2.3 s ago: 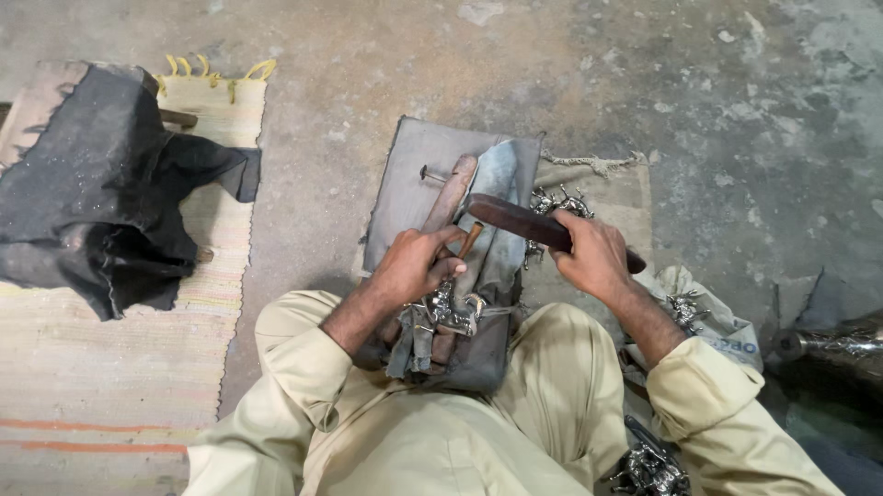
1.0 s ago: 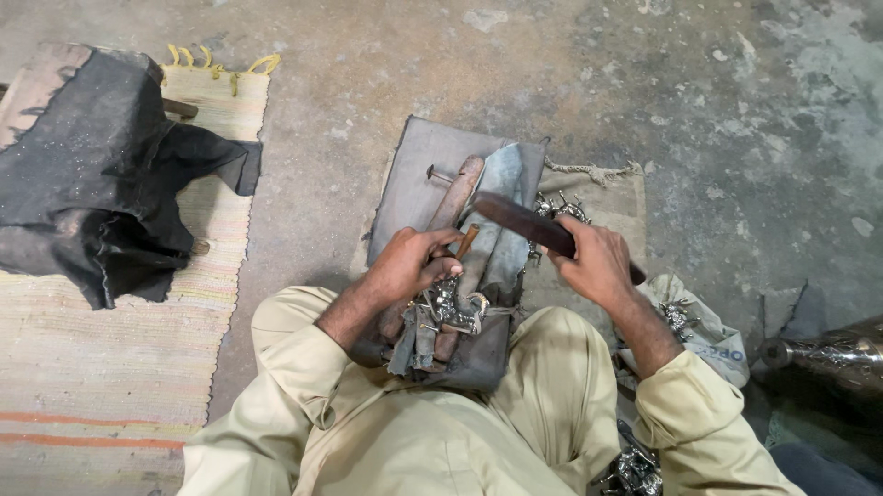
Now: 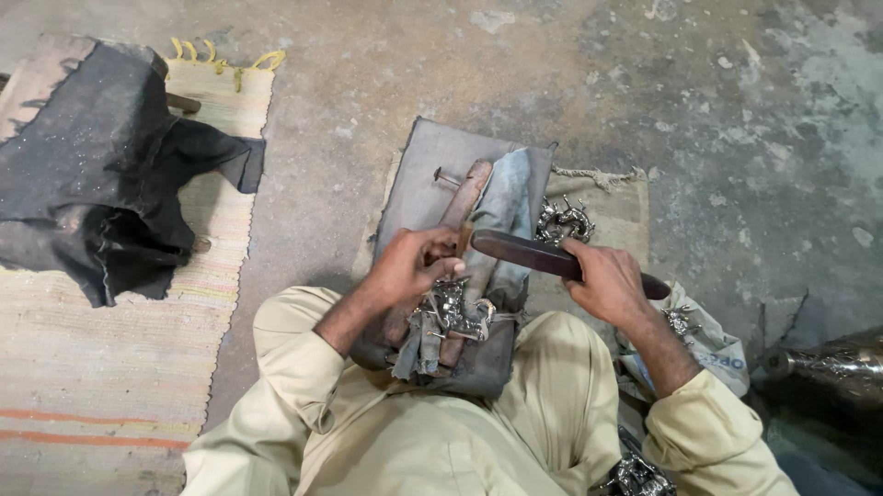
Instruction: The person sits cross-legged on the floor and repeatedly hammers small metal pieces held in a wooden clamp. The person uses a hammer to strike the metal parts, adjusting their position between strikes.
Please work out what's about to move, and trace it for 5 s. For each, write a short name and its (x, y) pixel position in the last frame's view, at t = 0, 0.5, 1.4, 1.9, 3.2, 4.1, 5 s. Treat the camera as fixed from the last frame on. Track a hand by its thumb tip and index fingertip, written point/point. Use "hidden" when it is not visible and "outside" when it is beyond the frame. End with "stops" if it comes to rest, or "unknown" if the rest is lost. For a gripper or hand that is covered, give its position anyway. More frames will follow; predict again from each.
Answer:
dark wooden hammer stick: (568, 265) (573, 341) (574, 341) (567, 341) (553, 267) (539, 231) (556, 281)
small orange-brown chisel: (459, 248) hidden hidden (407, 266) (418, 277) (431, 272) (417, 244)
left hand: (463, 265)/(464, 241) outside outside (413, 277)/(422, 257) (421, 281)/(416, 258) (438, 279)/(428, 261) (426, 266)/(423, 245)
right hand: (566, 279)/(562, 249) (543, 343)/(550, 342) (545, 335)/(551, 337) (537, 333)/(542, 336) (539, 267)/(552, 249) (542, 249)/(538, 215) (525, 294)/(533, 286)

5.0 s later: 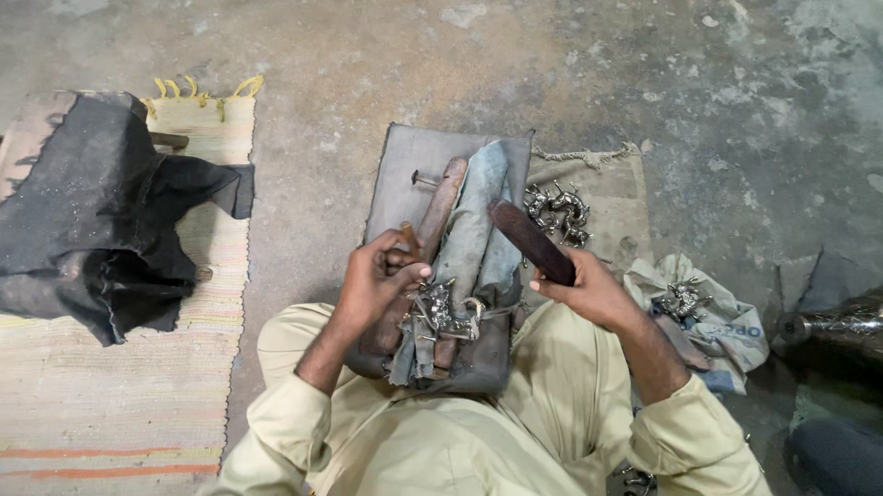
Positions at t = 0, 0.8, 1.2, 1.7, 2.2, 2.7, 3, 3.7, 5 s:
dark wooden hammer stick: (559, 269) (569, 267) (560, 263) (566, 259) (571, 262) (578, 285) (561, 308) (579, 299) (561, 308)
small orange-brown chisel: (414, 248) (465, 265) (466, 264) (469, 266) (471, 269) (462, 264) (483, 278) (479, 281) (474, 284)
left hand: (425, 268)/(420, 248) (462, 284)/(468, 255) (462, 283)/(468, 254) (465, 284)/(473, 256) (466, 285)/(476, 259) (463, 283)/(467, 255) (474, 293)/(487, 263) (468, 295)/(477, 271) (464, 299)/(474, 275)
right hand: (528, 286)/(536, 276) (560, 279)/(568, 254) (546, 275)/(561, 255) (549, 270)/(563, 243) (555, 276)/(567, 256) (575, 303)/(575, 269) (532, 317)/(540, 307) (561, 307)/(579, 286) (558, 320)/(566, 290)

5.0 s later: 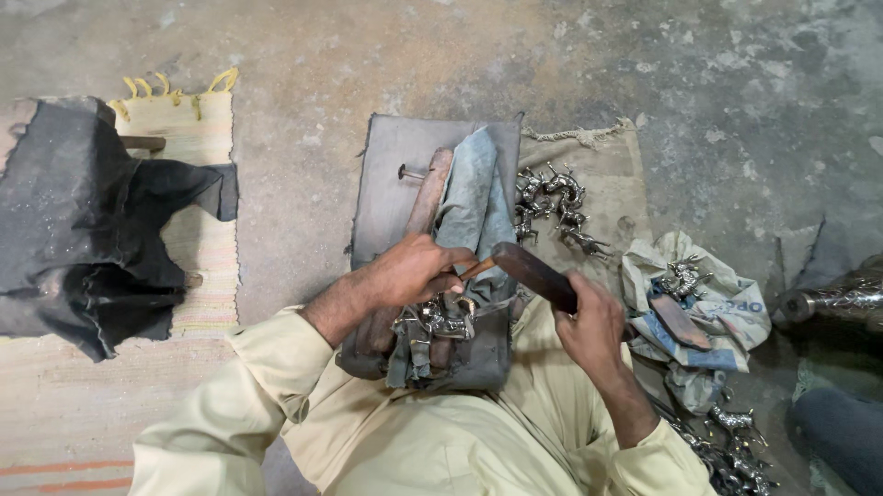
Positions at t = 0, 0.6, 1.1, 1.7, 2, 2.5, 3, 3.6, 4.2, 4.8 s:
dark wooden hammer stick: (560, 291) (593, 294) (574, 310) (538, 246) (510, 213) (546, 196) (531, 184) (532, 188) (562, 194) (571, 190)
small orange-brown chisel: (470, 273) (472, 282) (448, 253) (423, 281) (429, 277) (434, 273) stops
left hand: (461, 288)/(470, 264) (457, 289)/(471, 271) (451, 269)/(450, 242) (444, 279)/(425, 266) (448, 277)/(428, 263) (454, 277)/(434, 265) (459, 276)/(441, 263) (461, 278)/(443, 263) (460, 281)/(443, 262) (460, 278)/(443, 270)
right hand: (558, 303)/(565, 272) (566, 292)/(580, 283) (555, 322)/(568, 309) (537, 255)/(526, 229) (514, 225)/(505, 197) (547, 215)/(524, 189) (535, 208)/(526, 177) (540, 209)/(526, 180) (564, 209)/(540, 181) (556, 192)/(541, 179)

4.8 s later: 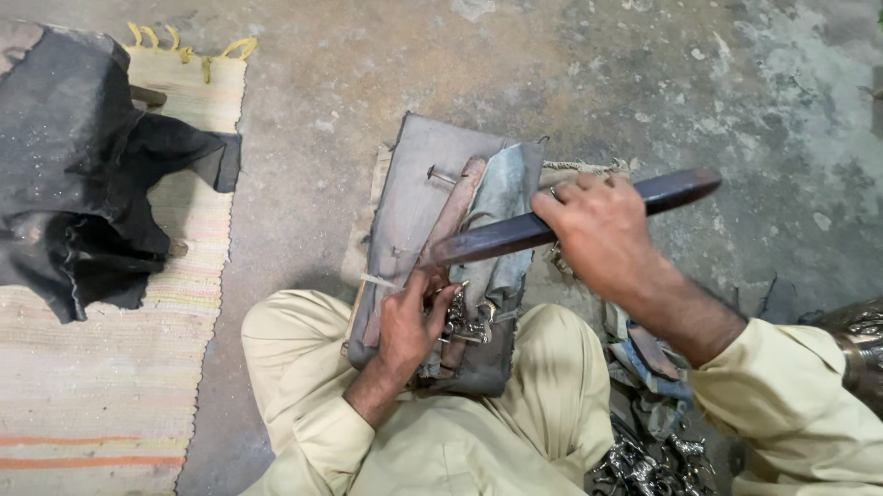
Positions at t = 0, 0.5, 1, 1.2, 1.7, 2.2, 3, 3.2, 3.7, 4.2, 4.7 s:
dark wooden hammer stick: (573, 216) (568, 234) (553, 233) (564, 231) (546, 212) (556, 233) (556, 215) (563, 224) (561, 285) (553, 299) (544, 289)
small orange-brown chisel: (432, 281) (420, 270) (449, 267) (447, 263) (450, 264) (452, 265) (453, 267) (455, 274) (450, 263) (466, 283) (463, 283)
left hand: (451, 286)/(436, 276) (443, 277)/(428, 261) (457, 282)/(444, 253) (454, 282)/(441, 252) (455, 285)/(442, 257) (457, 287)/(443, 259) (457, 288)/(445, 257) (461, 290)/(450, 262) (452, 286)/(456, 258) (461, 302)/(476, 267) (454, 301)/(468, 270)
right hand: (558, 216)/(547, 202) (567, 255)/(558, 226) (548, 250)/(549, 225) (565, 249)/(544, 215) (546, 233)/(535, 200) (562, 249)/(538, 214) (554, 237)/(554, 210) (560, 236)/(558, 210) (536, 307)/(543, 296) (526, 306)/(535, 297) (540, 302)/(546, 282)

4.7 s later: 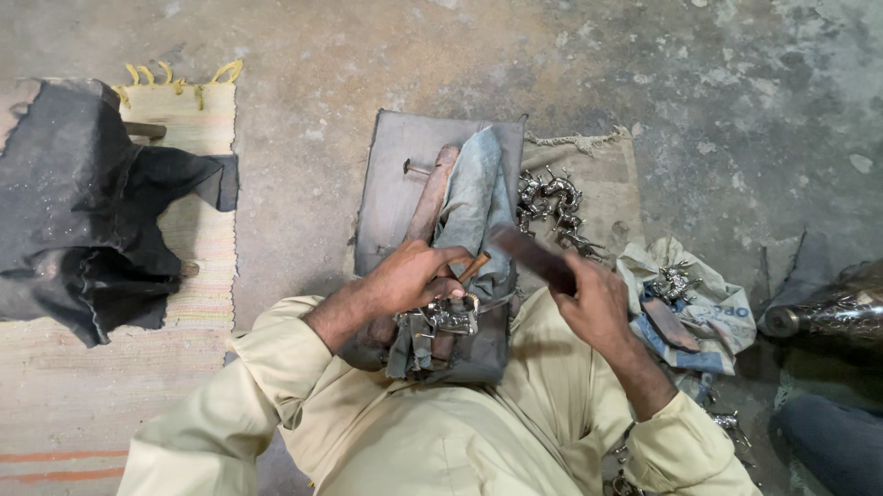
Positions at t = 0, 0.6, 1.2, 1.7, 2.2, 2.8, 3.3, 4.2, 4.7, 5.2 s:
dark wooden hammer stick: (555, 271) (579, 269) (579, 273) (566, 287) (588, 286) (547, 334) (574, 347) (569, 347) (579, 346) (610, 352)
small orange-brown chisel: (468, 273) (474, 278) (476, 281) (475, 283) (472, 285) (476, 301) stops
left hand: (460, 292)/(471, 259) (466, 298)/(477, 263) (467, 300)/(481, 270) (466, 302)/(480, 273) (466, 305)/(475, 275) (469, 315)/(482, 290) (471, 317)/(483, 294) (467, 317)/(483, 296) stops
right hand: (552, 285)/(556, 264) (552, 279)/(563, 268) (553, 288)/(567, 275) (562, 300)/(567, 276) (564, 292)/(578, 269) (525, 354)/(532, 331) (552, 350)/(577, 323) (558, 362)/(572, 327) (561, 352)/(583, 329) (579, 344)/(605, 323)

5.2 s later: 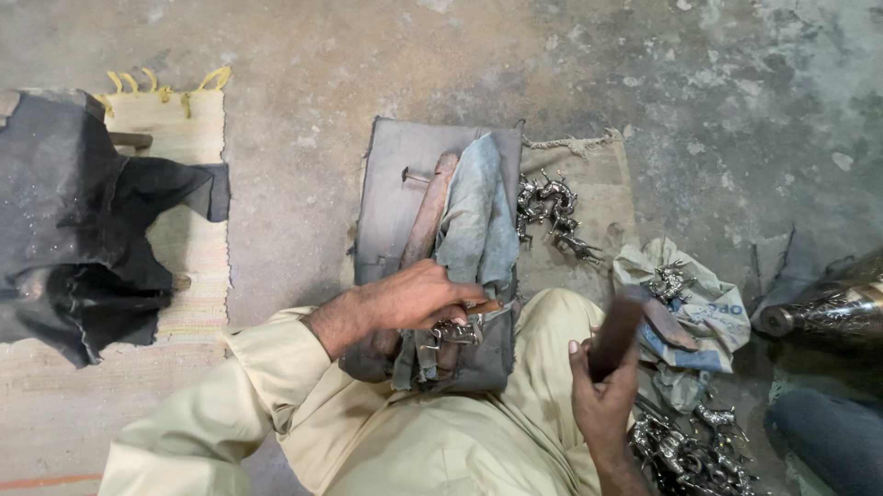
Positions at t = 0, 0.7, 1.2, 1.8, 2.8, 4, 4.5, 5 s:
dark wooden hammer stick: (607, 351) (555, 341) (574, 304) (566, 306) (592, 297) (564, 328) (541, 325) (534, 306)
small orange-brown chisel: (476, 309) (475, 291) (473, 292) (477, 289) (481, 295) (433, 258) (453, 271) (464, 275)
left hand: (462, 322)/(481, 300) (469, 309)/(478, 279) (468, 308)/(477, 282) (473, 307)/(480, 276) (475, 315)/(490, 284) (443, 276)/(439, 253) (458, 290)/(451, 261) (461, 297)/(467, 264)
right hand: (576, 345)/(602, 323) (533, 348)/(547, 339) (558, 311)/(574, 291) (564, 320)/(570, 298) (563, 311)/(579, 294) (540, 341)/(549, 326) (518, 341)/(521, 325) (516, 324)/(518, 307)

